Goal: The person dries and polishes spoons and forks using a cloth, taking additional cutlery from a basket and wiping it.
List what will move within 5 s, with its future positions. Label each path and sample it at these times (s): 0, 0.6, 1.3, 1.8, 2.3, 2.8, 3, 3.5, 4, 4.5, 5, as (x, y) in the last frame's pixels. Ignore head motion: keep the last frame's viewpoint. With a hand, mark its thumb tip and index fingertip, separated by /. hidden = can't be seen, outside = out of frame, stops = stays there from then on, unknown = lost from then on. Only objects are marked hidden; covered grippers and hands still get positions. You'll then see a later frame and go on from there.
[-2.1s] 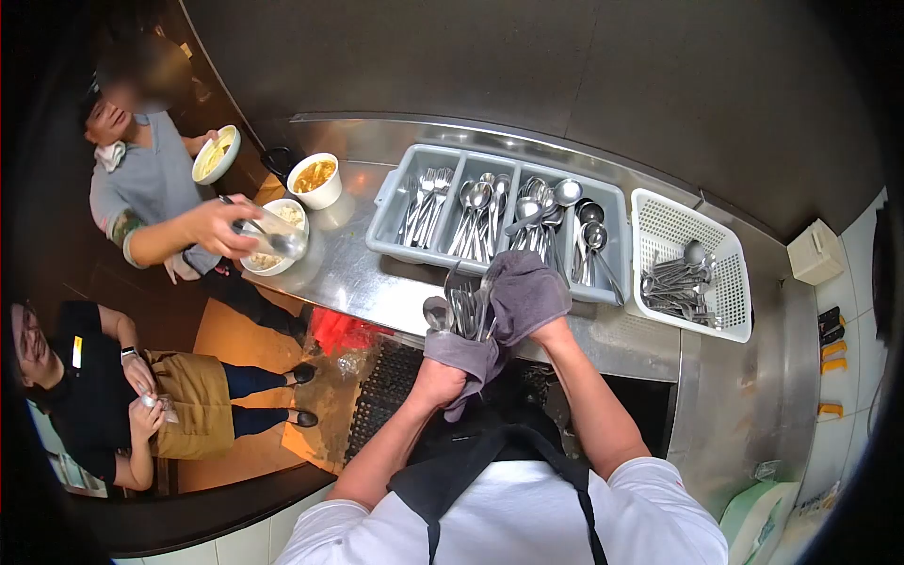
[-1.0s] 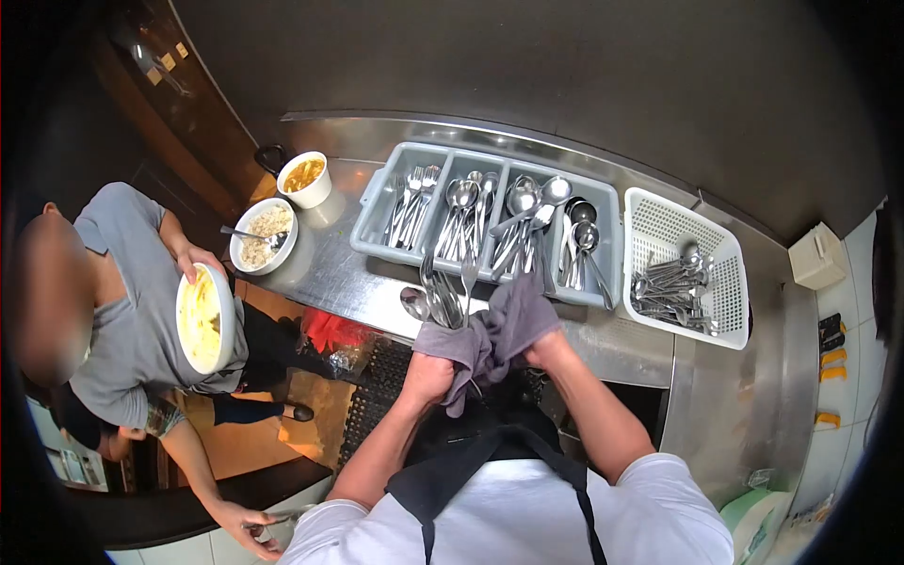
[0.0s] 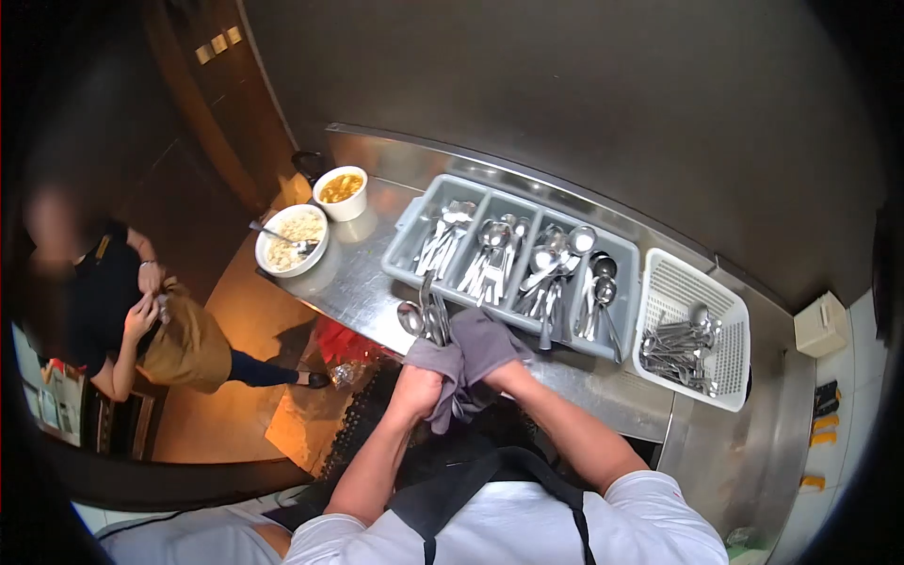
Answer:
purple-grey cloth: (466, 359) (430, 347) (498, 333) (509, 360) (512, 355) (535, 362) (511, 377) (514, 384) (511, 360) (513, 372) (514, 374)
small bunch of spoons and forks: (427, 316) (399, 316) (439, 340) (472, 330) (481, 316) (499, 358) (490, 345) (493, 343) (477, 329) (481, 330) (491, 341)
large steel serving spoon: hidden hidden hidden hidden hidden (520, 364) (545, 321) (559, 312) (557, 260) stops
left hand: (452, 353)/(458, 350) (425, 369)/(431, 367) (452, 383)/(457, 384) (476, 378)/(485, 377) (488, 362)/(498, 363) (487, 404)/(494, 405) (490, 395)/(499, 393) (497, 389)/(504, 392) (483, 376)/(494, 374) (487, 367)/(498, 368) (499, 391)/(506, 391)
right hand: (460, 341)/(464, 330) (424, 338)/(432, 330) (525, 285)/(521, 278) (502, 333)/(509, 324) (542, 311)/(528, 316) (551, 331)/(559, 317) (523, 351)/(534, 347) (518, 371)/(523, 359) (537, 298)/(531, 308) (552, 338)/(535, 345) (515, 347)/(522, 339)

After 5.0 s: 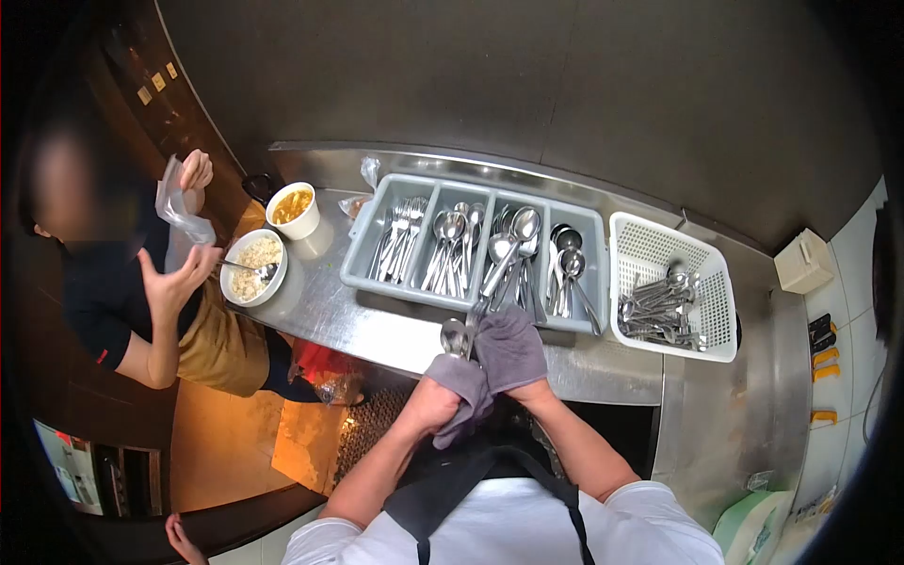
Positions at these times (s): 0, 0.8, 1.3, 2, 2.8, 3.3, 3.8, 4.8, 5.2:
purple-grey cloth: (489, 364) (418, 346) (444, 346) (449, 347) (409, 349) (442, 327) (457, 335) (467, 330) (500, 350)
small bunch of spoons and forks: (459, 335) (391, 311) (417, 340) (417, 355) (391, 339) (440, 334) hidden hidden hidden
left hand: (477, 384)/(484, 383) (400, 344)/(411, 338) (431, 377)/(435, 365) (428, 387)/(432, 377) (396, 370)/(409, 368) (426, 361)/(434, 356) (438, 283)/(453, 297) (407, 292)/(387, 256) (379, 299)/(350, 264)
right hand: (485, 338)/(490, 328) (422, 299)/(419, 303) (443, 314)/(445, 301) (456, 306)/(460, 299) (399, 327)/(400, 314) (441, 288)/(445, 278) (460, 346)/(463, 316) (620, 395)/(593, 378) (673, 388)/(648, 363)

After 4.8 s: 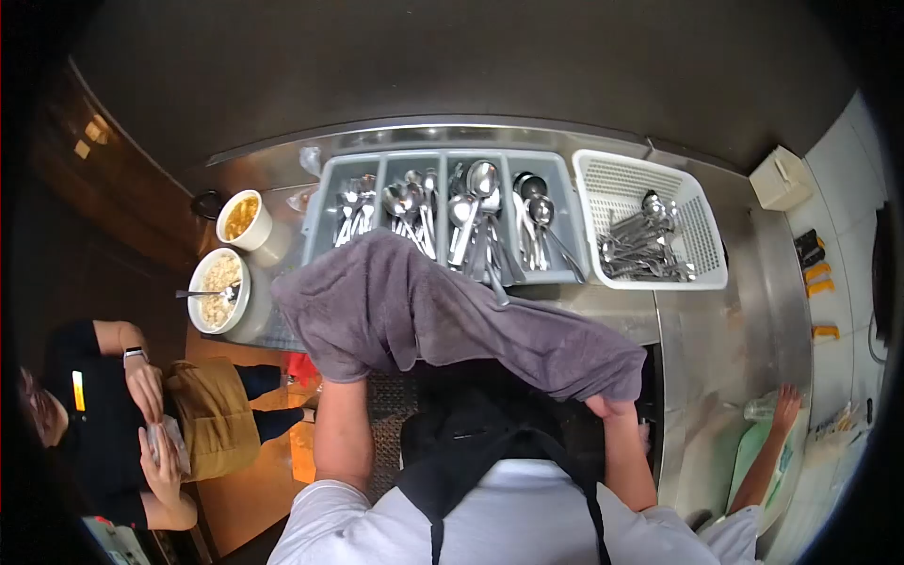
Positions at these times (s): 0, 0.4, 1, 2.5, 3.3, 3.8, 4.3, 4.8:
purple-grey cloth: (445, 314) (485, 329) (475, 338) (320, 361) (445, 334) (493, 298) (519, 314) (479, 356)
left hand: (371, 289)/(342, 255) (345, 302)/(306, 274) (351, 334)/(346, 303) (318, 356)/(322, 326) (292, 302)/(257, 260) (395, 371)/(378, 351) (483, 324)/(474, 309) (447, 380)/(444, 368)
right hand: (619, 348)/(587, 334) (671, 331)/(642, 309) (723, 313)/(709, 289) (411, 397)/(416, 369) (663, 193)/(647, 194) (685, 225)/(687, 224) (670, 235)/(674, 235) (638, 208)/(648, 229)

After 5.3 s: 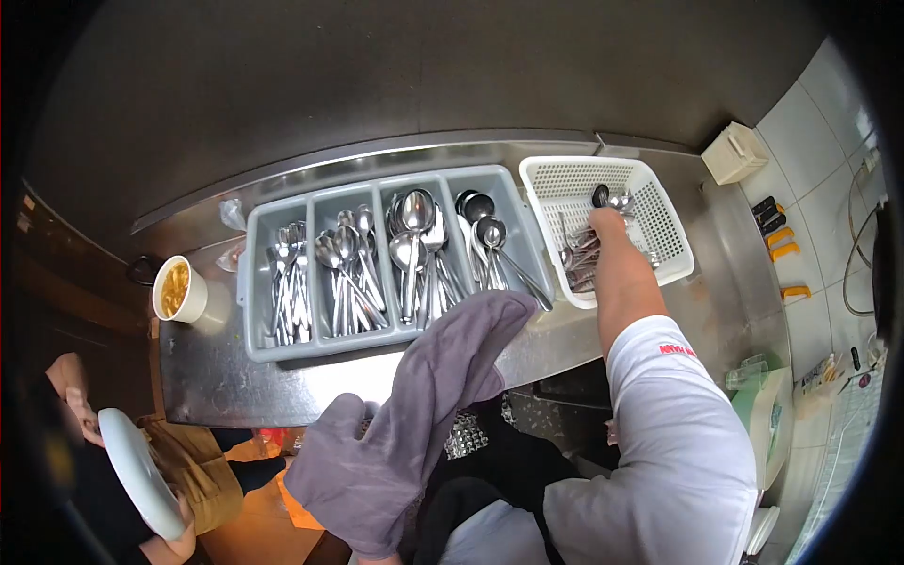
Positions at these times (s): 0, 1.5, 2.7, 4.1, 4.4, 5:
purple-grey cloth: (403, 424) (430, 411) (444, 415) (470, 384) (477, 378) (582, 312)
large bunch of spoons and forks: (593, 243) (598, 256) (648, 207) (610, 265) (622, 247) (585, 290)
left hand: (371, 451)/(366, 440) (420, 474)/(410, 459) (446, 462)/(439, 442) (492, 343)/(476, 318) (499, 349)/(470, 314) (598, 287)/(591, 273)
right hand: (596, 218)/(601, 221) (604, 259)/(599, 243) (628, 215)/(624, 201) (603, 219)/(595, 234) (604, 229)/(603, 243) (591, 320)/(575, 304)

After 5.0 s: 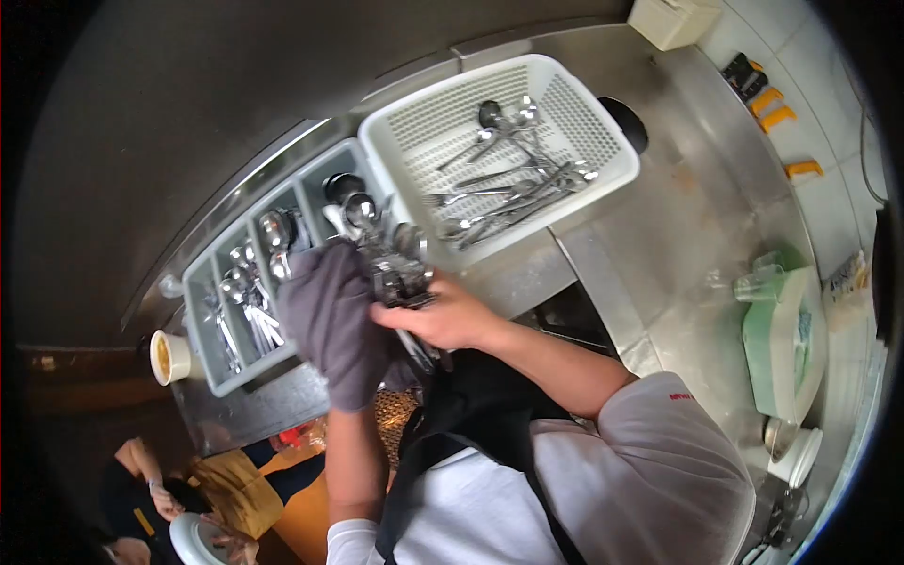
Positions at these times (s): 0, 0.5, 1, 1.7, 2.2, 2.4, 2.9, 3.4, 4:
purple-grey cloth: (336, 318) (275, 375) (309, 383) (348, 447) (306, 471) (342, 469) (344, 463) (338, 465) (348, 469)
large bunch of spoons and forks: (395, 268) (480, 127) (444, 118) (330, 384) (293, 429) (322, 416) (323, 416) (318, 413) (331, 421)
left hand: (358, 279)/(349, 264) (276, 344)/(259, 322) (307, 380)/(298, 363) (376, 435)/(373, 420) (342, 461)/(319, 428) (374, 458)/(364, 425) (377, 450)/(365, 419) (370, 446)/(373, 433) (379, 449)/(371, 424)
right hand: (380, 313)/(374, 293) (432, 151)/(437, 142) (413, 121)/(423, 111) (320, 446)/(319, 402) (296, 479)/(290, 368) (313, 430)/(302, 375) (301, 400)/(296, 388) (333, 464)/(309, 340) (321, 451)/(306, 380)

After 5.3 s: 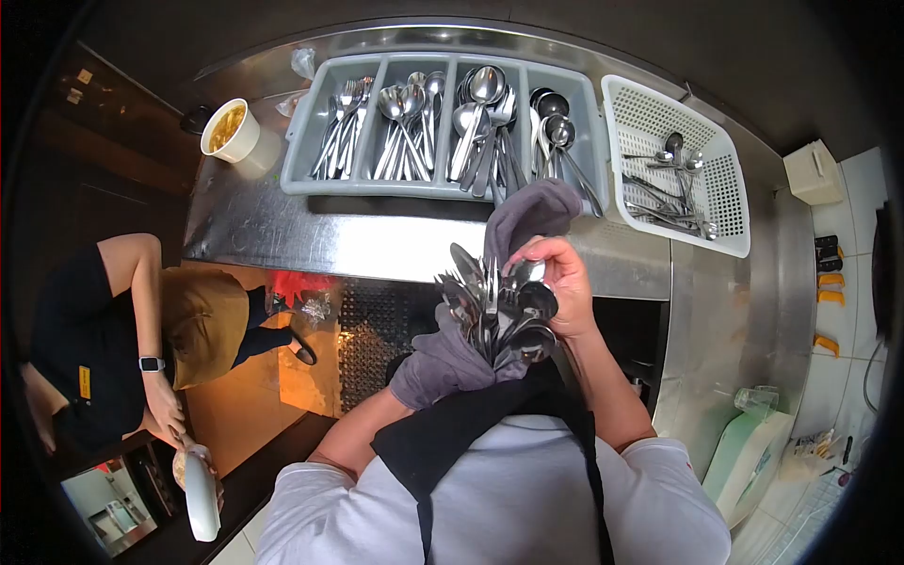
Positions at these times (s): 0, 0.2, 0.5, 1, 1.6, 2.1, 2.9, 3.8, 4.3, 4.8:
purple-grey cloth: (452, 360) (450, 360) (444, 349) (453, 362) (452, 372) (421, 386) (487, 295) (422, 310) (390, 308) (387, 281)
large bunch of spoons and forks: (497, 308) (492, 305) (480, 280) (484, 302) (488, 307) (359, 309) (236, 240) (292, 261) (339, 257) (345, 236)
left hand: (518, 360)/(522, 322) (517, 359)/(514, 315) (505, 336)/(506, 322) (513, 352)/(511, 319) (507, 351)/(507, 336) (382, 326)/(379, 316) (292, 313)/(264, 305) (344, 331)/(336, 320) (382, 339)/(389, 329) (388, 310)/(391, 294)
right hand: (537, 286)/(526, 257) (516, 275)/(523, 269) (519, 299)/(525, 231) (520, 273)/(507, 258) (503, 312)/(520, 253) (521, 387)/(521, 339) (653, 275)/(621, 257) (541, 266)/(515, 248) (416, 232)/(420, 230) (404, 196)/(405, 193)

